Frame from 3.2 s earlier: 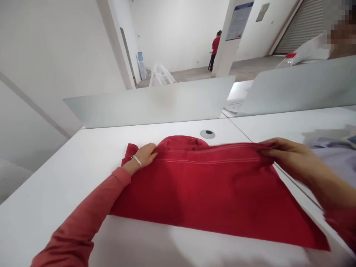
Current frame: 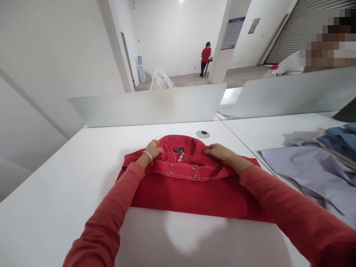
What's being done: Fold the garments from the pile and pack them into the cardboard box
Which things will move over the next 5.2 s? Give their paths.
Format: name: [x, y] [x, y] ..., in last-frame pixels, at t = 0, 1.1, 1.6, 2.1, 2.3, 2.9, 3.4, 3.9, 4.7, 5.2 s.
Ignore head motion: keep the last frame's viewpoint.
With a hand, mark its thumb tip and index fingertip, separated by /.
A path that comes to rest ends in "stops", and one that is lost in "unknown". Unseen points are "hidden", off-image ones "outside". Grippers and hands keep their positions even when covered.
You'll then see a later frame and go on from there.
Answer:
left hand: [161, 150]/[160, 144] [185, 150]/[174, 139] [185, 153]/[184, 146] [176, 138]/[171, 143] [171, 140]/[167, 144] [165, 144]/[166, 138] [165, 140]/[165, 139] [164, 136]/[163, 136] [186, 138]/[191, 133] [179, 136]/[181, 135]
right hand: [204, 152]/[204, 153] [191, 148]/[188, 147] [193, 147]/[192, 145] [197, 139]/[196, 139] [196, 137]/[195, 138] [199, 133]/[196, 132] [199, 135]/[197, 134] [197, 137]/[196, 134] [196, 136]/[194, 132] [195, 133]/[199, 133]

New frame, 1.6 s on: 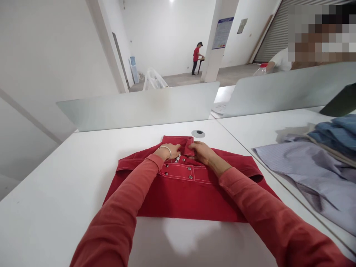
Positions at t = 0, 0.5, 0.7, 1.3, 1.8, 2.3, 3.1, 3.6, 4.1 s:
left hand: [180, 154]/[179, 147] [171, 139]/[166, 145] [166, 142]/[161, 146] [160, 146]/[161, 140] [160, 141]/[160, 140] [158, 137]/[157, 137] [181, 139]/[185, 133] [174, 137]/[175, 136] [164, 150]/[163, 151]
right hand: [188, 148]/[187, 146] [192, 139]/[191, 139] [191, 137]/[190, 138] [194, 133]/[191, 132] [193, 136]/[192, 135] [192, 137]/[191, 134] [191, 137]/[188, 133] [189, 133]/[193, 133] [183, 143]/[185, 140]

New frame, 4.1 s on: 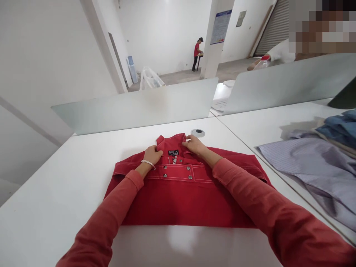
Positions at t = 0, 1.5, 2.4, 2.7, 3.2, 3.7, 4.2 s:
left hand: [163, 152]/[162, 154] [166, 158]/[165, 160] [125, 181]/[120, 170] [125, 183]/[120, 172] [124, 190]/[124, 170] [125, 173]/[121, 161] [128, 156]/[126, 162]
right hand: [183, 144]/[184, 140] [183, 148]/[180, 147] [246, 180]/[247, 171] [246, 181]/[245, 174] [247, 176]/[245, 155] [243, 164]/[239, 165] [229, 147]/[231, 151]

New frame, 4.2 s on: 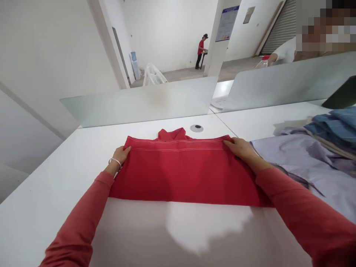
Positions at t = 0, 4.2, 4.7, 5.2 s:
red jacket with white stitching: [181, 169] [190, 163] [143, 166] [144, 166]
left hand: [132, 147]/[129, 152] [207, 220]/[198, 187] [193, 228]/[185, 194] [184, 220]/[187, 201]
right hand: [225, 141]/[226, 145] [233, 131]/[229, 129] [122, 160]/[124, 156] [117, 172]/[119, 166]

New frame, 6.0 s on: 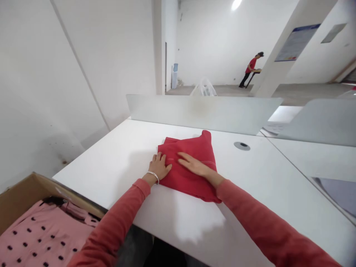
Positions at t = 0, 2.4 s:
pink garment with black spots: [47, 237] [37, 253]
left hand: [170, 165]/[165, 156] outside
right hand: [182, 160]/[182, 153] [90, 229]/[86, 229]

